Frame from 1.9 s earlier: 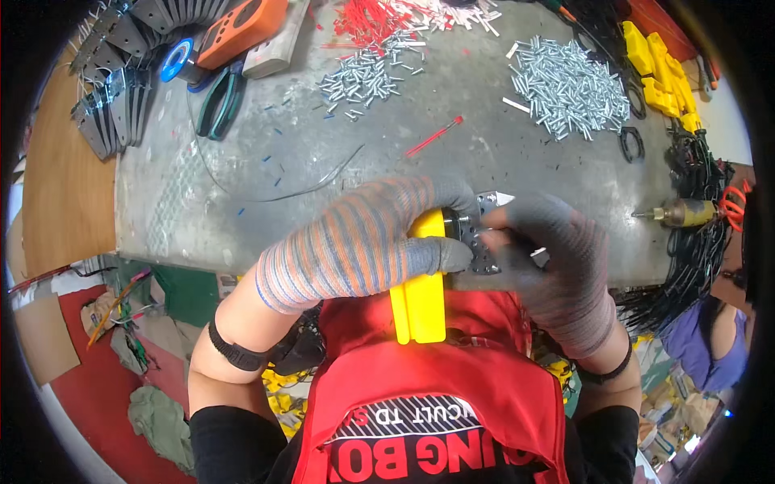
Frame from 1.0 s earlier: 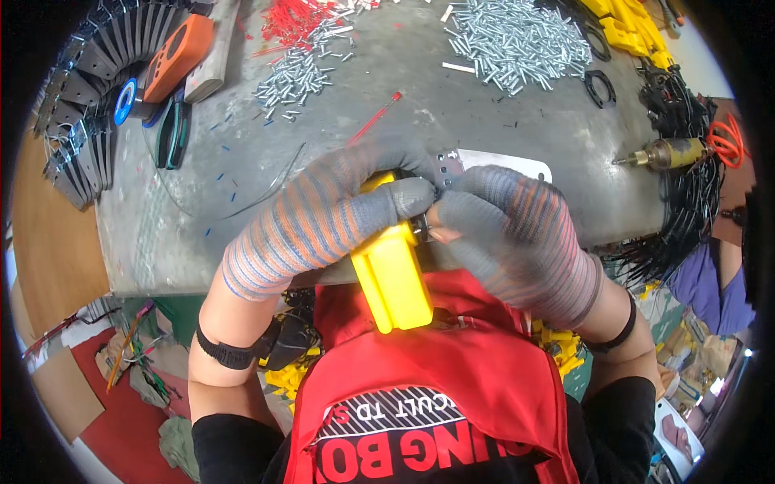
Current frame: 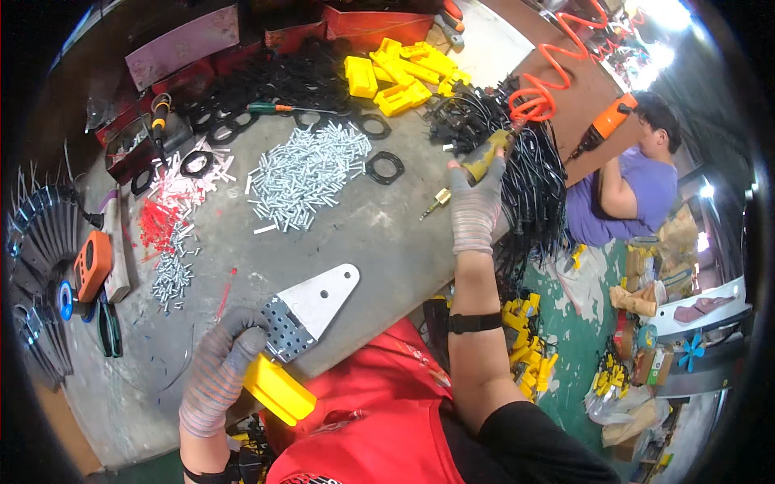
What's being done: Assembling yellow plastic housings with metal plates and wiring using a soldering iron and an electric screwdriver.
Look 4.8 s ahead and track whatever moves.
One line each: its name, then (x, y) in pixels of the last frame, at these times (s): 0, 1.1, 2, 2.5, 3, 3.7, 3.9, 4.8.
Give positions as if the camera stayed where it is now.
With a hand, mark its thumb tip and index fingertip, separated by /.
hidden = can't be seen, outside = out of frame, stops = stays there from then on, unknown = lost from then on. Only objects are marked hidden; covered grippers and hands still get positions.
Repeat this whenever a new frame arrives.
yellow plastic housing with metal plate: (266, 368) (266, 374) (270, 370) (261, 354) (259, 353) (308, 379) (283, 348) (258, 352)
yellow power screwdriver: (475, 169) (371, 266) (359, 272) (350, 253) (349, 251) (482, 169) stops
left hand: (261, 335)/(263, 334) (265, 335)/(268, 332) (277, 338)/(277, 331) (289, 357)/(270, 331) (293, 355)/(272, 318) (328, 325)/(282, 248) (316, 352)/(272, 267) (248, 393)/(209, 341)
right hand: (450, 167)/(500, 152) (402, 216)/(365, 210) (387, 219)/(356, 214) (374, 208)/(348, 204) (382, 200)/(347, 199) (410, 260)/(429, 201) (332, 347)/(316, 275) (563, 136)/(569, 137)

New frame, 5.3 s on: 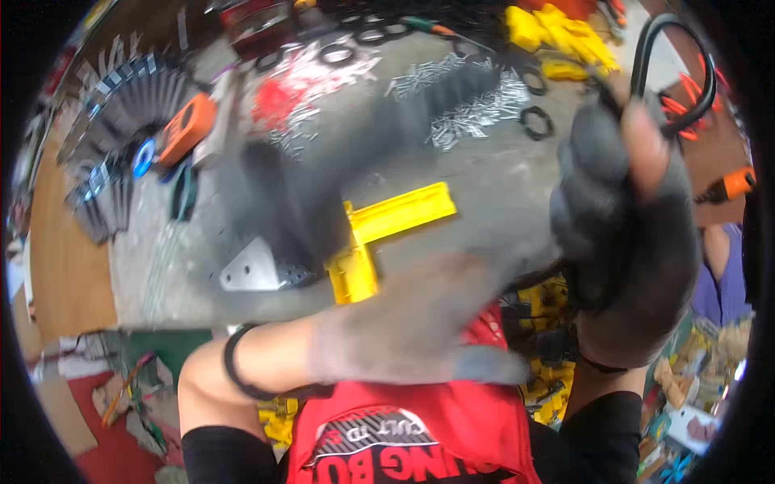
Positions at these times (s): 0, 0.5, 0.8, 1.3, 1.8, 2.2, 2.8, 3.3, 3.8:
black power cord: (648, 103) (551, 179) (546, 172) (547, 170) (531, 161) (527, 158) stops
white insulating sleeve: (404, 139) (404, 139) (404, 139) (377, 147) (334, 160) (330, 171) (335, 187) (345, 211) hidden
left hand: (504, 366)/(525, 250) (411, 294)/(407, 280) (396, 272)/(390, 250) (402, 148)/(404, 140) (355, 174)/(340, 162) (343, 180)/(329, 174) (341, 209)/(332, 195) (349, 235)/(338, 220) (358, 249)/(358, 239)
right hand: (659, 124)/(619, 106) (508, 251)/(516, 211) (447, 277)/(445, 247) (472, 179)/(469, 196) (414, 185)/(415, 191) (405, 197)/(406, 198) (400, 219)/(407, 220) (399, 235)/(398, 228) (391, 240)/(393, 229)

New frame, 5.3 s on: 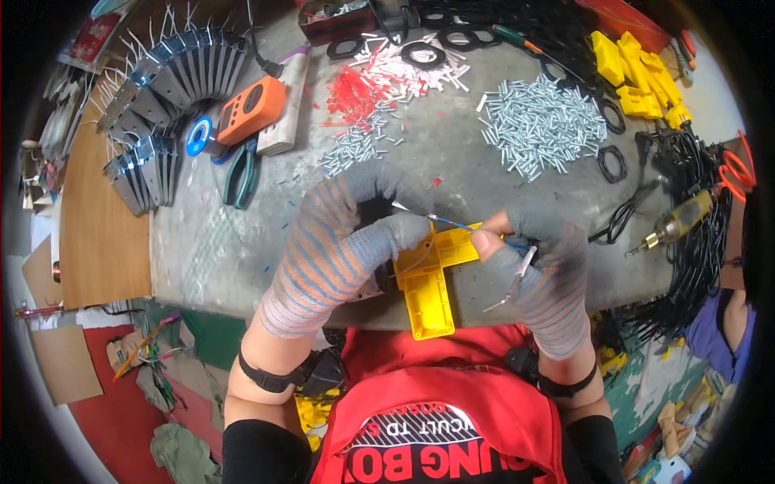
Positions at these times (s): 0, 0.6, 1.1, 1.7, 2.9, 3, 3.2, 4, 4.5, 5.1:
black power cord: (608, 227) (603, 221) (600, 220) (601, 216) (620, 219) (622, 220) (616, 217) (560, 227) (568, 236) (574, 232)
white insulating sleeve: (527, 261) (533, 263) (525, 253) (468, 233) hidden hidden hidden hidden hidden hidden
white insulating sleeve: (412, 211) (417, 213) (421, 223) (468, 229) hidden hidden hidden hidden hidden hidden
red-wired indicator light: hidden hidden hidden hidden (436, 148) (436, 148) (486, 195) (463, 209) (373, 228) (427, 243)
left hand: (425, 231)/(417, 211) (424, 232)/(421, 221) (426, 242)/(419, 228) (462, 248)/(462, 191) (440, 170)/(440, 149) (442, 166)/(442, 144) (437, 196)/(429, 178) (418, 261)/(406, 244) (386, 255)/(386, 240) (421, 263)/(418, 254)
right hand: (478, 234)/(489, 240) (478, 241)/(487, 243) (480, 236)/(485, 235) (494, 239)/(500, 238) (511, 359)/(545, 273) (509, 360)/(545, 274) (478, 229)/(498, 234) (452, 237)/(461, 232) (441, 268)/(442, 257) (452, 269)/(452, 257)

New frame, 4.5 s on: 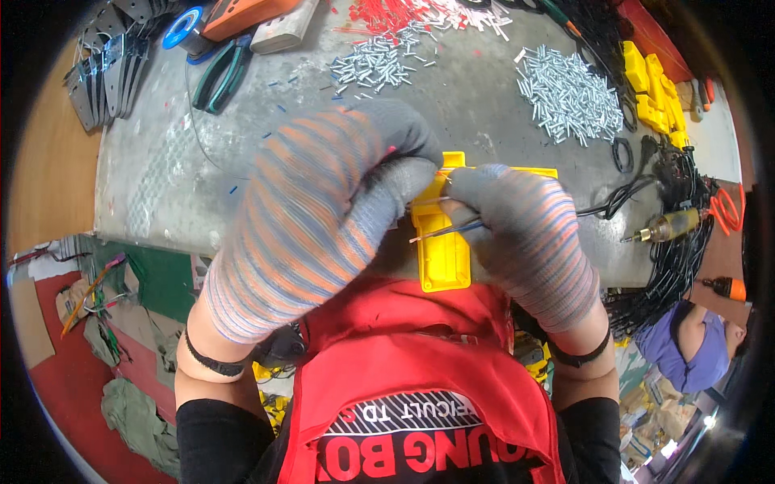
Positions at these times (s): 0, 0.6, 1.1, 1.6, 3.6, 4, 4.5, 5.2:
red-wired indicator light: (395, 150) (449, 182) (428, 188) (401, 176) hidden (420, 218) (439, 208) (447, 216)
left hand: (421, 182)/(419, 164) (453, 201)/(447, 190) (437, 205)/(433, 192) (439, 209)/(428, 200) (426, 235)/(432, 225) (406, 234)/(412, 209) (421, 173)/(418, 151) (428, 177)/(421, 161)
right hand: (462, 213)/(466, 201) (484, 215)/(485, 201) (499, 202)/(494, 191) (481, 185)/(465, 175) (466, 235)/(468, 236) (457, 269)/(467, 237) (454, 190)/(468, 169) (470, 177)/(475, 172)

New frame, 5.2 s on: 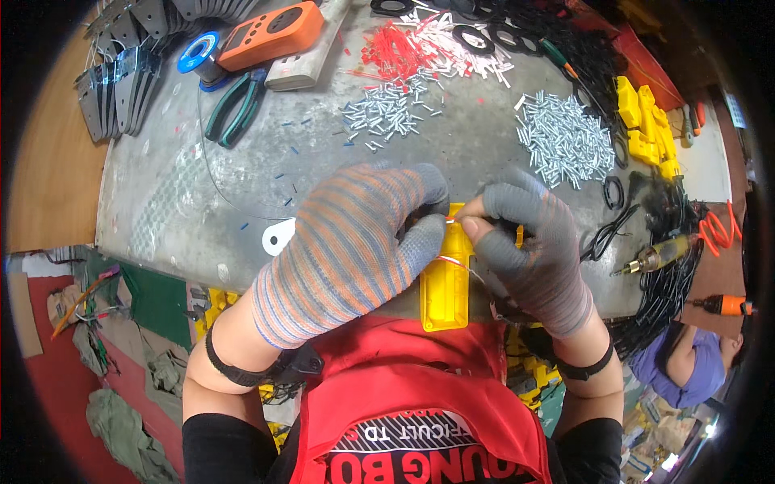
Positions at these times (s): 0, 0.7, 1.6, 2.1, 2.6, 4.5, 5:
yellow plastic housing with metal plate: (449, 246) (449, 246) (424, 273) (424, 274) (424, 274) (416, 277) (416, 277)
black power cord: (601, 240) (597, 249) (575, 243) (566, 242) (570, 235) (571, 282) (571, 282)
red-wired indicator light: (448, 259) (426, 264) (429, 283) (427, 289) (424, 292) (410, 285) (410, 285)
black and orange soldering iron: hidden hidden hidden hidden hidden (626, 4) (605, 214)
solder wire: (220, 194) (220, 194) (220, 194) (220, 194) (220, 194) (177, 232) (260, 191)
left hand: (433, 225)/(426, 209) (417, 250)/(412, 237) (417, 254)/(416, 237) (411, 253)/(422, 239) (409, 261)/(416, 244) (307, 299)/(336, 270) (390, 237)/(408, 220)
right hand: (471, 224)/(475, 219) (502, 266)/(485, 264) (448, 247)/(452, 240) (438, 261)/(438, 250) (443, 271)/(449, 252) unknown

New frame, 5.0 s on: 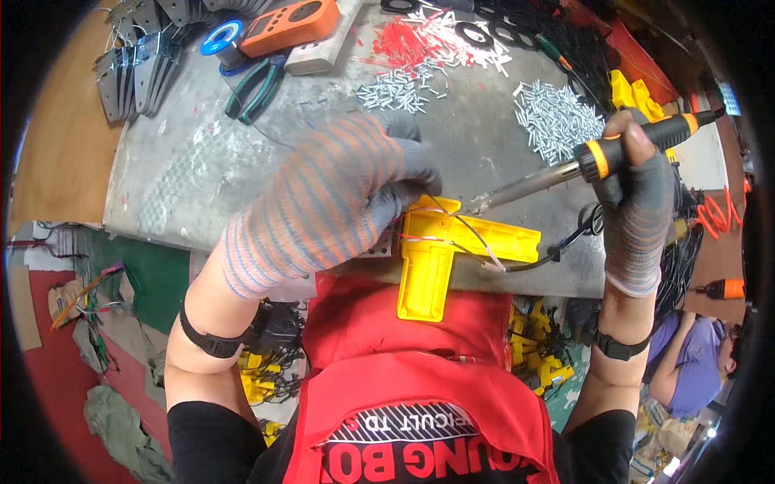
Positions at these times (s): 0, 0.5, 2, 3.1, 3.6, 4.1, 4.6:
yellow plastic housing with metal plate: (430, 232) (430, 232) (430, 232) (430, 232) (434, 213) (437, 222) (435, 238)
black power cord: (579, 232) (579, 232) (579, 232) (579, 232) (579, 193) (589, 205) (579, 198)
white insulating sleeve: (495, 260) (495, 260) (495, 260) hidden (463, 237) (452, 233) (443, 285)
red-wired indicator light: (421, 240) (421, 240) (421, 240) hidden hidden (424, 223) (425, 234)
black and orange soldering iron: (596, 159) (585, 151) (606, 164) outside hidden hidden hidden
solder wire: (281, 143) (280, 139) (401, 196) (220, 182) stops
left hand: (400, 192)/(417, 176) (416, 196)/(419, 180) (386, 199)/(409, 166) (425, 256)/(441, 230) (419, 248)/(421, 233) (401, 241)/(410, 222) (413, 246)/(427, 220)
right hand: (635, 124)/(604, 130) (621, 119)/(595, 127) (615, 168)/(634, 128) (514, 159)/(510, 141) (468, 252)/(460, 241) (491, 248)/(485, 247) (461, 259)/(466, 243)

